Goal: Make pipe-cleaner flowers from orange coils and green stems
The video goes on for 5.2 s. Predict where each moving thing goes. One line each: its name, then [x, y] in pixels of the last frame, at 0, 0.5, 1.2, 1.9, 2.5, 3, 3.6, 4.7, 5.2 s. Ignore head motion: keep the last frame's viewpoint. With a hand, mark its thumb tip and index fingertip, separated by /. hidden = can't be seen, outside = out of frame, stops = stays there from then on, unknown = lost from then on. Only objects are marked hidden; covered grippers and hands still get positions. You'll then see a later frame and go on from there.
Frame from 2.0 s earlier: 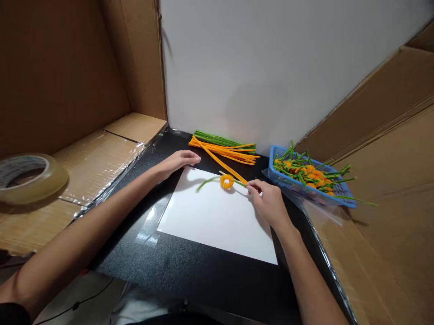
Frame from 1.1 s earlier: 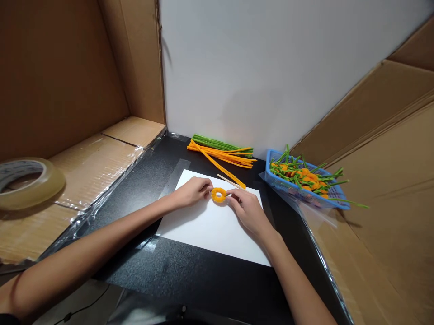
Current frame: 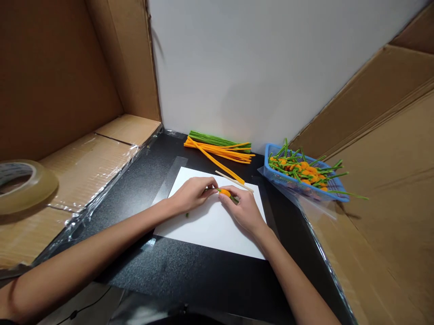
orange pipe-cleaner flower with green stem: [224, 192] [228, 191] [228, 186] [214, 186] [209, 193] [212, 204] [218, 193] [222, 186] [221, 189]
left hand: [216, 191]/[216, 191] [216, 192]/[217, 196] [221, 186]/[219, 195] [221, 186]/[216, 188] [218, 175]/[211, 194] [221, 191]/[212, 202] [226, 200]/[224, 192] [225, 187]/[225, 189] [224, 184]/[223, 187]
right hand: [221, 194]/[215, 192] [224, 190]/[221, 186] [226, 186]/[225, 182] [222, 198]/[214, 197] [213, 195]/[211, 207] [213, 208]/[209, 213] [219, 193]/[220, 202] [230, 193]/[224, 201] [224, 191]/[222, 191]

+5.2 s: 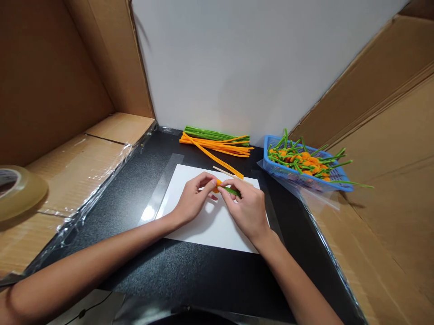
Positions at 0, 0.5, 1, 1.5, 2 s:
orange pipe-cleaner flower with green stem: [218, 185] [202, 202] [207, 203] [206, 211] [204, 202]
left hand: [221, 180]/[220, 183] [209, 172]/[203, 199] [216, 184]/[208, 202] [229, 193]/[204, 212] [224, 181]/[202, 202]
right hand: [222, 187]/[219, 188] [204, 200]/[203, 202] [204, 199]/[203, 200] [208, 206]/[203, 208] [210, 202]/[209, 206]

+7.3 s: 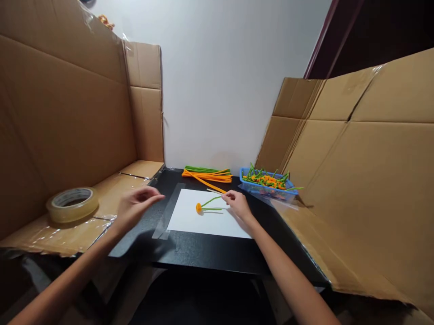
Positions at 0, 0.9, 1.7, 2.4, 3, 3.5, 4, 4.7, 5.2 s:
orange pipe-cleaner flower with green stem: [201, 209] [213, 212] [217, 210] [211, 208] [211, 207] [211, 205] [208, 206] [209, 207] [209, 202]
left hand: [165, 193]/[163, 193] [209, 209]/[211, 208] [212, 205]/[213, 204] [214, 206]/[211, 206] [214, 206]/[208, 202] [211, 204]/[207, 197] [210, 202]/[207, 199] [208, 207]/[208, 197] [211, 205]/[209, 200]
right hand: [222, 195]/[224, 199] [217, 196]/[220, 186] [210, 205]/[216, 208] [208, 204]/[212, 206] [210, 200]/[209, 198] [212, 203]/[211, 195] [210, 207]/[205, 204] [209, 206]/[206, 204] [210, 200]/[209, 198]

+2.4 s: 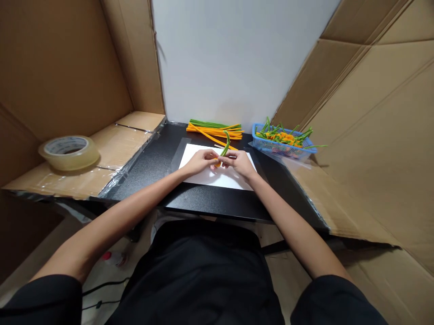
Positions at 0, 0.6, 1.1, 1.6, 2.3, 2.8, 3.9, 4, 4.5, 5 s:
left hand: [222, 161]/[219, 161] [223, 161]/[216, 157] [219, 159]/[214, 151] [218, 156]/[215, 154] [216, 161]/[216, 152] [220, 160]/[217, 155] [216, 158]/[217, 159] [216, 158]/[216, 160] [218, 159]/[216, 157] [218, 158]/[215, 153]
right hand: [217, 158]/[220, 161] [219, 154]/[217, 153] [220, 157]/[219, 149] [218, 162]/[213, 159] [218, 161]/[214, 159] [219, 154]/[217, 153] [215, 157]/[215, 158] [214, 158]/[214, 160] [216, 159]/[215, 160] [216, 157]/[218, 157]

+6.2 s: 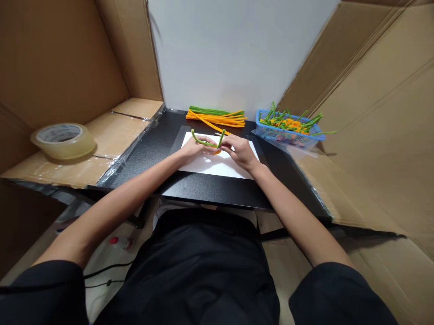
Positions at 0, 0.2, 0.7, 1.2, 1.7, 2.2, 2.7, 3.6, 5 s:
right hand: [219, 147]/[218, 149] [219, 145]/[218, 148] [217, 146]/[218, 150] [219, 148]/[219, 150] [218, 145]/[219, 146] [217, 144]/[219, 145] [221, 138]/[224, 141] [215, 150]/[213, 138] [221, 137]/[223, 134]

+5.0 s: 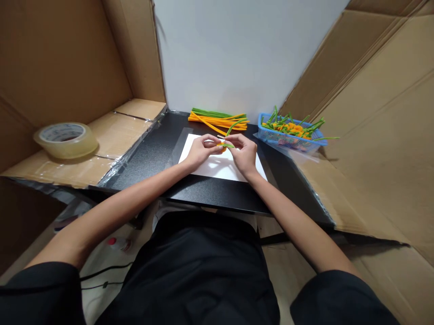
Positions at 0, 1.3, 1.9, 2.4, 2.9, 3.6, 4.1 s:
left hand: [226, 147]/[220, 143] [224, 144]/[219, 138] [222, 146]/[219, 141] [223, 147]/[219, 142] [222, 154]/[224, 153] [224, 146]/[219, 143] [224, 143]/[221, 141]
right hand: [224, 140]/[226, 137] [223, 144]/[221, 143] [225, 145]/[218, 146] [225, 145]/[220, 148] [220, 149]/[233, 155] [224, 145]/[225, 147] [222, 144]/[222, 141]

